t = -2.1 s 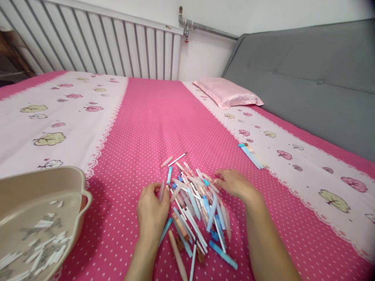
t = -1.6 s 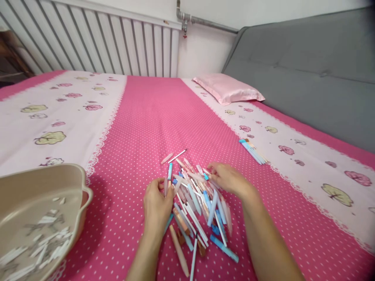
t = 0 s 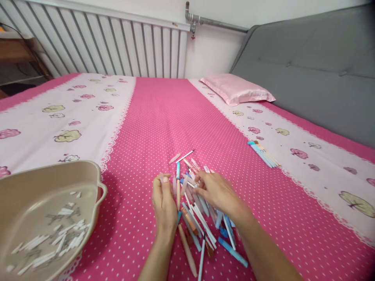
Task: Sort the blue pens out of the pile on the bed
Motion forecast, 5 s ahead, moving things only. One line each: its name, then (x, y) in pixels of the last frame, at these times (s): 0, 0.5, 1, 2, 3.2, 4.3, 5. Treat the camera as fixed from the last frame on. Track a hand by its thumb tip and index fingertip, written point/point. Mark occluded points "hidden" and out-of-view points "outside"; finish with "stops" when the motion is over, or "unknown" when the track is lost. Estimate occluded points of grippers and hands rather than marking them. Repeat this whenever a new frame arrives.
translucent pink pen barrel: (161, 179) (169, 179) (179, 179) (181, 183) (189, 185) (163, 176) (161, 175)
white pen refill: hidden (194, 183) (202, 168) (201, 169) (194, 180) (161, 169) (158, 168)
left hand: (166, 178)/(172, 178) (171, 179)/(177, 180) (181, 181)/(183, 179) (186, 182)/(186, 178) (192, 187)/(194, 179) (167, 178)/(169, 178) (166, 177)/(168, 175)
right hand: (197, 186)/(196, 182) (202, 185)/(198, 178) (211, 171)/(203, 170) (215, 168)/(203, 165) (203, 174)/(191, 171) (201, 174)/(190, 164) (192, 176)/(184, 170)

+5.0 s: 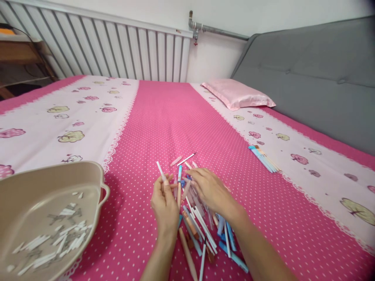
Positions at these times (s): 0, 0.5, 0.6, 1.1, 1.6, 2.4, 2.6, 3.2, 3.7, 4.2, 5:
translucent pink pen barrel: (163, 177) (167, 177) (168, 176) (170, 177) (175, 178) (201, 184) (202, 189) (196, 189) (194, 194) (203, 215) (203, 215)
white pen refill: (161, 170) (164, 170) (165, 169) (167, 169) (171, 170) (201, 174) (210, 169) (218, 174) (213, 180) (203, 181) (237, 159)
pale blue pen barrel: (211, 192) (211, 192) (211, 192) (211, 192) (211, 192) (211, 192) (211, 192) (211, 192) (211, 187) (203, 188) (204, 183)
left hand: (168, 180)/(170, 177) (171, 180)/(172, 178) (172, 180)/(173, 179) (175, 180)/(173, 177) (178, 180)/(178, 176) (200, 191)/(203, 185) (202, 192)/(204, 187) (197, 190)/(197, 184) (200, 192)/(198, 183) (200, 192)/(200, 184) (196, 191)/(198, 186)
right hand: (194, 179)/(186, 172) (231, 167)/(222, 161) (227, 168)/(220, 163) (226, 180)/(218, 176) (223, 180)/(218, 178) (201, 168)/(195, 172) (215, 157)/(208, 162) (214, 182)/(212, 179) (214, 189)/(211, 188) (206, 186)/(203, 187) (244, 146)/(235, 145)

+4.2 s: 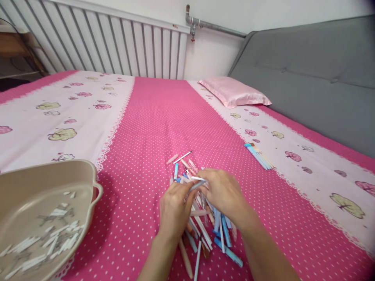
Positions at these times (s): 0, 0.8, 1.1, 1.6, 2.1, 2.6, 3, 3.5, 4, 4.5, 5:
white pen refill: (199, 179) (232, 156) (229, 157) (229, 157) (199, 164) (159, 162) (166, 161) (165, 160) (165, 160) (162, 159) (173, 160)
pale blue pen barrel: (197, 186) (199, 181) (200, 181) (200, 181) (194, 174) (161, 171) (167, 172) (166, 173) (166, 173) (164, 171) (172, 171)
blue gradient pen upper tube: (176, 171) (176, 171) (176, 171) (176, 171) (176, 171) (176, 171) (176, 171) (179, 171) (177, 170) (181, 164) (190, 156)
left hand: (195, 190)/(196, 182) (192, 190)/(194, 184) (194, 190)/(196, 184) (194, 190)/(197, 185) (193, 186)/(194, 181) (166, 179)/(167, 176) (168, 181)/(171, 182) (168, 181)/(171, 181) (168, 181)/(172, 181) (167, 180)/(169, 179) (173, 181)/(175, 179)
right hand: (202, 184)/(198, 185) (239, 144)/(230, 142) (237, 145)/(231, 144) (237, 145)/(231, 143) (204, 163)/(192, 154) (198, 171)/(189, 164) (180, 180)/(174, 172) (177, 183)/(175, 180) (177, 184)/(174, 181) (182, 177)/(179, 166) (192, 167)/(193, 157)

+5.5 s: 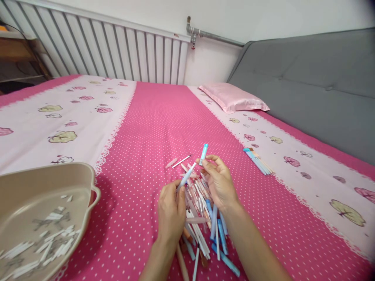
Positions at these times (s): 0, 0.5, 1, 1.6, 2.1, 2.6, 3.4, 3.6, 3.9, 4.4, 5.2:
blue gradient pen upper tube: (203, 154) (204, 154) (200, 156) (199, 157) (198, 158) (202, 162) (198, 159) (201, 160) (197, 159) (202, 161) (194, 168)
right hand: (203, 161)/(207, 158) (201, 162)/(204, 155) (197, 165)/(198, 158) (196, 165)/(196, 159) (194, 168)/(195, 160) (193, 170)/(197, 161) (194, 170)/(196, 159) (194, 170)/(197, 160) (198, 166)/(196, 153) (195, 170)/(198, 160) (191, 180)/(190, 162)

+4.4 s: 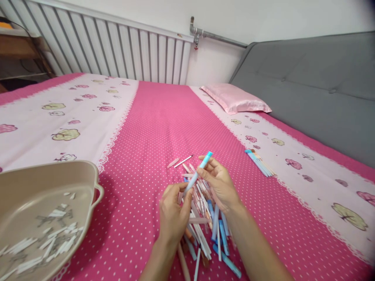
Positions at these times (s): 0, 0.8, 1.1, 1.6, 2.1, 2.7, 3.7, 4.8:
pale blue pen barrel: (192, 181) (191, 183) (188, 186) (184, 182) (177, 177) (179, 179) (189, 183) (184, 178)
blue gradient pen upper tube: (205, 162) (197, 168) (192, 173) (188, 167) (174, 160) (180, 163) (203, 173) (183, 160)
small blue pen clip cap: hidden hidden (212, 185) (212, 185) (212, 185) (210, 183) (217, 163) (184, 146)
left hand: (190, 190)/(190, 187) (190, 191)/(188, 191) (188, 191)/(183, 195) (186, 188)/(181, 192) (182, 185)/(178, 184) (183, 187)/(180, 185) (185, 190)/(184, 187) (187, 188)/(185, 184)
right hand: (198, 170)/(201, 160) (194, 180)/(193, 162) (189, 185)/(189, 166) (215, 188)/(206, 173) (223, 186)/(216, 182) (214, 187)/(209, 182) (221, 167)/(215, 161) (204, 180)/(204, 159)

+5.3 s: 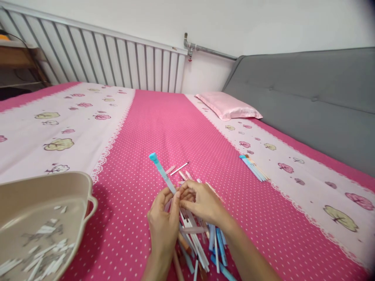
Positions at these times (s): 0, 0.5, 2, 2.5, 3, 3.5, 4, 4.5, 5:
pale blue pen barrel: (170, 185) (169, 184) (255, 174) (251, 173) (253, 174) stops
blue gradient pen upper tube: (160, 169) (158, 168) (247, 164) (243, 163) (245, 163) (244, 161) stops
small blue pen clip cap: (153, 157) (150, 155) (243, 157) stops
right hand: (179, 201)/(178, 196) (176, 196)/(172, 193) (259, 181)/(260, 183) (256, 180)/(256, 181) (256, 180)/(259, 183) (244, 162)/(246, 155) (237, 157)/(240, 154) (238, 157)/(241, 152) (266, 184)/(268, 185)

